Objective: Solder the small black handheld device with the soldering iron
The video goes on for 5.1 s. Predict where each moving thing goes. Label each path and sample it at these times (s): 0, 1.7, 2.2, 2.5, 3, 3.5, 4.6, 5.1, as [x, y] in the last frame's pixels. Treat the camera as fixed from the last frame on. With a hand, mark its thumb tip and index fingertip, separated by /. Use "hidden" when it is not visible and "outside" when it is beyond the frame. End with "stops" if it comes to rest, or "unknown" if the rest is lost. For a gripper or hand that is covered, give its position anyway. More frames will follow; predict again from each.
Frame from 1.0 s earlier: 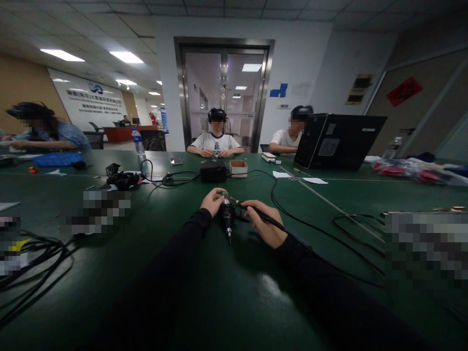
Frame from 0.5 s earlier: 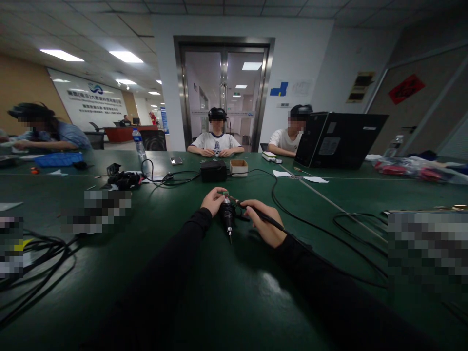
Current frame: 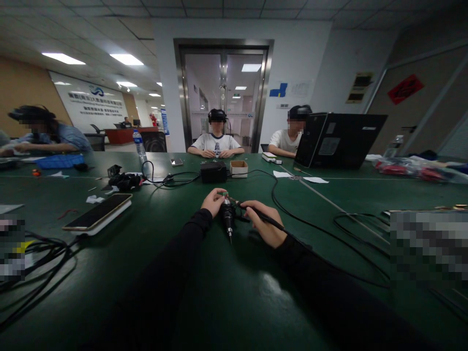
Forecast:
small black handheld device: [228, 214] [148, 239] [162, 236] [169, 234] [182, 231] [229, 219] stops
left hand: [224, 199]/[226, 193] [151, 245]/[160, 218] unknown

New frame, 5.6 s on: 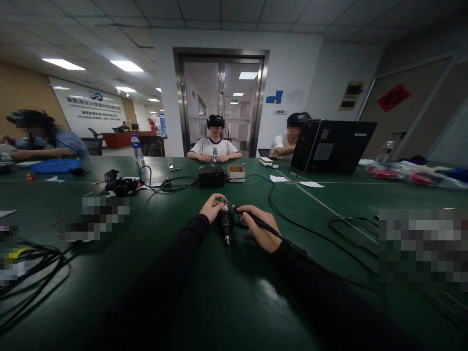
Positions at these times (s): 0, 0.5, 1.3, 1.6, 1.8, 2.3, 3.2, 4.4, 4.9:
small black handheld device: [227, 221] [227, 221] [227, 223] [226, 223] [226, 222] [226, 220] [227, 224] hidden [189, 236]
black corded soldering iron: [252, 216] [253, 215] [255, 217] [255, 217] [253, 217] [255, 217] [262, 212] stops
left hand: [224, 204]/[225, 198] [224, 204]/[224, 199] [224, 204]/[223, 198] [224, 204]/[223, 199] [223, 204]/[223, 198] [224, 204]/[223, 198] [234, 229]/[226, 209] unknown
right hand: [244, 214]/[238, 211] [245, 213]/[239, 211] [246, 213]/[239, 212] [246, 213]/[239, 212] [245, 214]/[238, 213] [246, 214]/[239, 213] [253, 206]/[247, 207] stops

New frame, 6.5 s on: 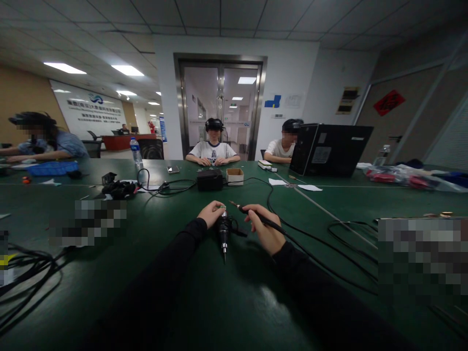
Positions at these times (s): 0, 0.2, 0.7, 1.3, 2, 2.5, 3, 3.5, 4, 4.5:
black corded soldering iron: [259, 216] [258, 216] [258, 217] [251, 222] stops
right hand: [249, 211]/[243, 211] [249, 211]/[243, 211] [248, 212]/[242, 211] [243, 217]/[236, 217] stops

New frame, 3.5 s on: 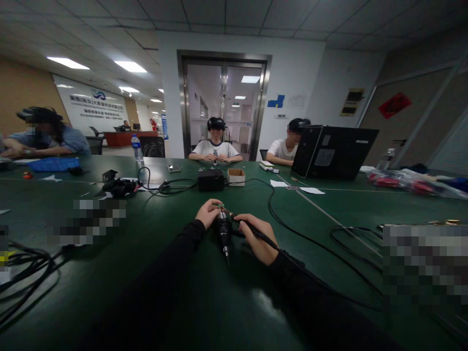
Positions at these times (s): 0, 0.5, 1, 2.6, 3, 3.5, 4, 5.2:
small black handheld device: [224, 230] [224, 229] [225, 229] [226, 231] [172, 241] [81, 268] [93, 263] [224, 227]
black corded soldering iron: [250, 226] [252, 224] [250, 227] [259, 222] stops
left hand: [221, 211]/[222, 205] [221, 211]/[222, 205] [221, 211]/[222, 204] [233, 240]/[225, 215] [177, 250]/[176, 222] [86, 273]/[97, 238] [107, 268]/[117, 238] [227, 204]/[221, 212]
right hand: [242, 223]/[234, 221] [244, 221]/[237, 220] [242, 223]/[235, 222] [250, 218]/[243, 216] [251, 217]/[244, 216] [250, 218]/[243, 217] [248, 218]/[241, 218] [251, 217]/[244, 216]

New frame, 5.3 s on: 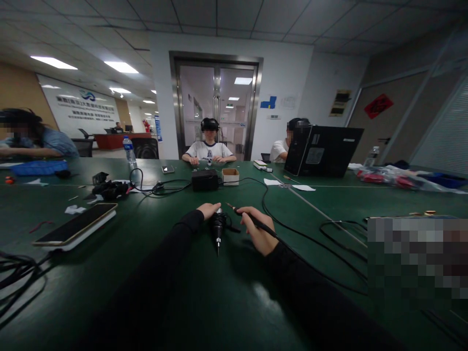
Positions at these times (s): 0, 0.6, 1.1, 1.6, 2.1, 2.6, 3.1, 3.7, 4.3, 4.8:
left hand: [222, 204]/[218, 213] [219, 208]/[218, 203] stops

